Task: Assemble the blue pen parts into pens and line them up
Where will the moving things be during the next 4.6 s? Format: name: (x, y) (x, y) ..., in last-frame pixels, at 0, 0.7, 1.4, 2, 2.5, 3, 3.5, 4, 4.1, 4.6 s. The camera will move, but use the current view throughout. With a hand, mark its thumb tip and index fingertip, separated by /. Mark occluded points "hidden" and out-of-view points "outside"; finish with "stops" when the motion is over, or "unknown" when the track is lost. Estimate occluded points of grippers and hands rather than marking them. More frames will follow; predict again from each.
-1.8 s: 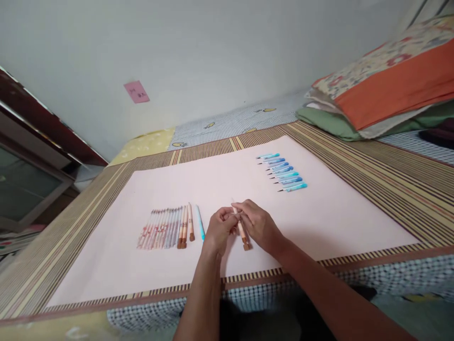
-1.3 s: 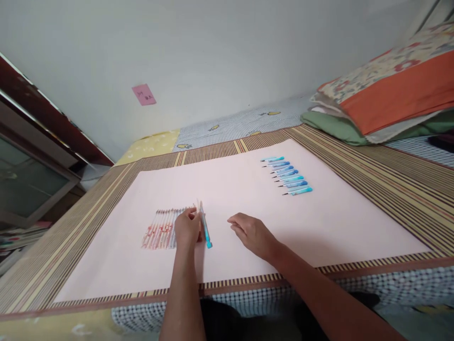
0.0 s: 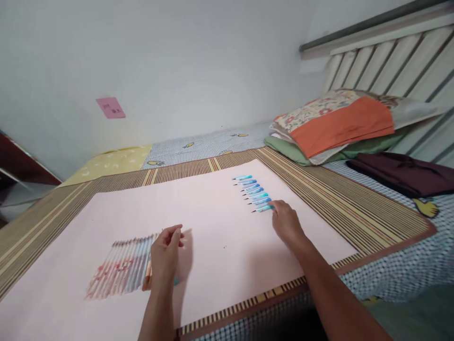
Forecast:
light blue pen front barrel: (262, 208) (262, 208) (264, 215) (250, 218) (225, 228) (210, 226) stops
turquoise pen rear barrel: (267, 208) (267, 208) (272, 217) (257, 220) (249, 221) (239, 223) stops
white pen refill with black tip: (262, 210) (262, 210) (261, 218) (246, 218) (248, 221) (248, 221) (244, 220) (241, 213) (236, 219) (229, 215)
left hand: (180, 228)/(181, 226) (227, 235)/(230, 237) (226, 235)/(228, 238) (228, 235)/(229, 238) (222, 228)/(220, 228) (204, 228)/(207, 235) (207, 231)/(207, 230) (204, 228)/(206, 235) stops
right hand: (278, 209)/(267, 203) (275, 213)/(267, 205) (276, 216)/(268, 213) (257, 225)/(253, 223) (226, 233)/(222, 233) (272, 207)/(266, 206) (259, 219)/(255, 226) (252, 219)/(251, 220) (247, 216)/(247, 216) (245, 209)/(245, 212)

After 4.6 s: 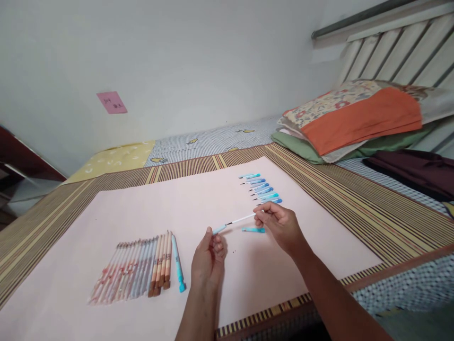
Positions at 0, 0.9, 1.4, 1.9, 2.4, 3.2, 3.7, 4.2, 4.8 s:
light blue pen front barrel: (218, 231) (242, 241) (243, 245) (233, 230) (213, 229) (207, 231) (193, 236) (199, 236) (209, 238)
white pen refill with black tip: (243, 219) (253, 225) (251, 228) (243, 223) (248, 218) (246, 222) (245, 224) stops
left hand: (211, 228)/(215, 237) (244, 240)/(249, 245) (244, 242)/(248, 246) (228, 230)/(226, 232) (220, 228)/(218, 228) (210, 228)/(211, 232) (196, 227)/(197, 235) (204, 237)/(200, 245) (210, 244)/(208, 250)
right hand: (257, 211)/(256, 214) (259, 212)/(251, 211) (255, 213)/(248, 213) (251, 214)/(247, 216) (258, 209)/(256, 212) (255, 212)/(254, 217) stops

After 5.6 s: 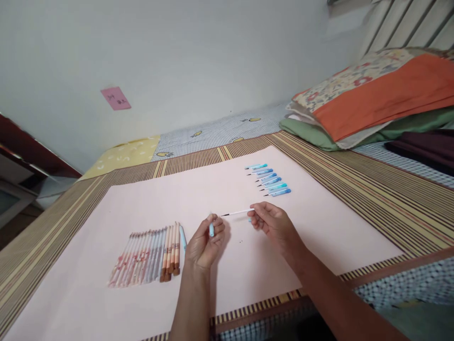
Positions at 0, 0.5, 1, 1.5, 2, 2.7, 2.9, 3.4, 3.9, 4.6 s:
light blue pen front barrel: (211, 228) (212, 227) (209, 226) (208, 226) (209, 223) (212, 222) (213, 221) (194, 221) stops
white pen refill with black tip: (238, 212) (232, 216) (228, 218) (227, 220) (224, 221) (222, 220) (222, 220) (224, 220) (221, 227) (222, 227)
left hand: (214, 216)/(212, 219) (211, 215)/(210, 216) (208, 215)/(207, 215) (206, 214)/(205, 216) (206, 214)/(205, 217) (215, 212)/(213, 218) (218, 212)/(214, 218) (189, 213)/(191, 214) (192, 213)/(194, 213) (197, 211)/(194, 214)
right hand: (253, 204)/(251, 209) (243, 212)/(243, 216) (239, 217)/(239, 220) (237, 220)/(239, 221) (233, 224)/(237, 227) (227, 228)/(233, 233) (228, 228)/(233, 231) (232, 228)/(236, 229) (232, 235)/(234, 235) (233, 233)/(235, 234)

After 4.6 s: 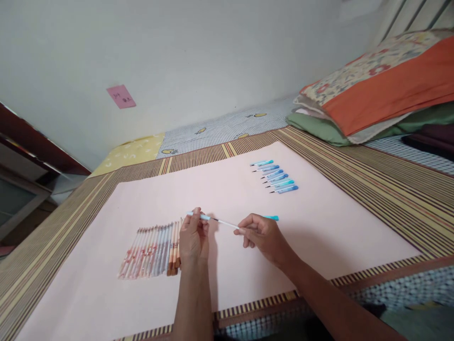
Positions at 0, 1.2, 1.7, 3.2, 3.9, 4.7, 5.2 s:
light blue pen front barrel: (199, 216) (248, 238) hidden (232, 222) (223, 221) stops
turquoise pen rear barrel: (270, 218) (270, 218) (270, 218) (270, 218) (263, 218) (255, 217) (253, 219)
white pen refill with black tip: (227, 224) (261, 217) hidden (232, 211) (221, 210) stops
left hand: (202, 207)/(199, 210) (256, 230)/(258, 233) (249, 219)/(250, 227) (246, 217)/(243, 217) (238, 215)/(235, 218) (235, 215)/(233, 213) (238, 218)/(236, 217)
right hand: (239, 230)/(240, 230) (261, 206)/(259, 201) (245, 217)/(236, 209) (258, 207)/(258, 204) (247, 213)/(247, 214) (249, 216)/(247, 216) (246, 220)/(244, 220)

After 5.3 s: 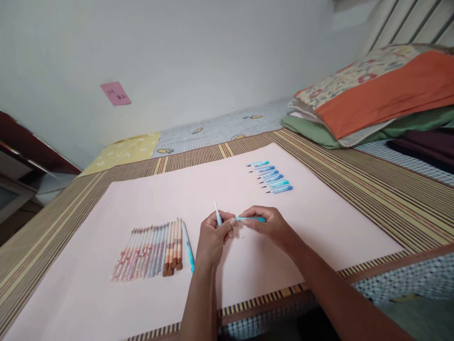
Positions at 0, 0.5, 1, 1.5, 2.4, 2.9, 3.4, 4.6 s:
light blue pen front barrel: (219, 220) (227, 227) (235, 228) (239, 226) (240, 226) (241, 221) (240, 223) (242, 226)
turquoise pen rear barrel: (252, 219) (250, 211) (261, 209) (252, 211) (252, 208) (248, 204) (243, 204) (247, 207)
white pen refill with black tip: (216, 208) (228, 211) (242, 219) hidden hidden hidden hidden hidden
left hand: (237, 219)/(233, 220) (230, 212)/(242, 218) (246, 221)/(252, 225) (247, 222)/(243, 221) (251, 222)/(243, 216) (247, 219)/(244, 224) (250, 223)/(242, 205) (251, 226)/(238, 201)
right hand: (244, 221)/(242, 221) (252, 211)/(251, 211) (253, 213)/(255, 210) (244, 218)/(243, 217) (240, 215)/(246, 220) (245, 212)/(245, 217) (244, 219)/(237, 219) (239, 217)/(243, 224)

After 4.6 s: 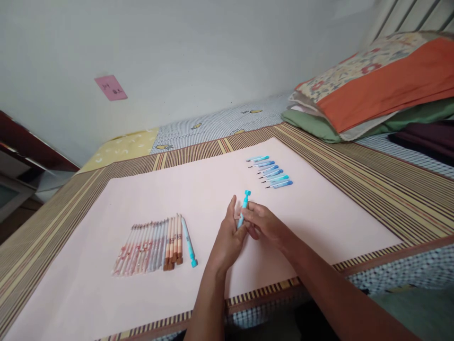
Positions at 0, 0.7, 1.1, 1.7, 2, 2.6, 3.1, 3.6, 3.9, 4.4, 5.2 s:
light blue pen front barrel: (241, 221) (240, 221) (241, 221) (243, 226) (243, 218) (242, 216) (217, 212) (189, 231) (187, 230) (185, 228) hidden
turquoise pen rear barrel: (245, 202) (245, 202) (246, 201) (253, 196) (251, 196) (251, 196) (242, 210) (197, 254) (190, 253) (186, 255) hidden
left hand: (250, 221)/(237, 196) (250, 221)/(237, 198) (250, 219)/(236, 199) (252, 216)/(251, 226) (250, 218)/(245, 225) (250, 217)/(241, 225) (202, 207)/(200, 205) (146, 222)/(144, 219) (147, 223)/(144, 219) (165, 212)/(164, 210) (189, 205)/(189, 205)
right hand: (238, 212)/(242, 219) (239, 216)/(242, 221) (236, 212)/(248, 220) (244, 208)/(241, 215) (241, 207)/(242, 216) (241, 204)/(243, 215) (240, 207)/(237, 208) (198, 267)/(193, 255) (189, 270)/(186, 262) (199, 252)/(198, 243) (288, 187)/(277, 177)

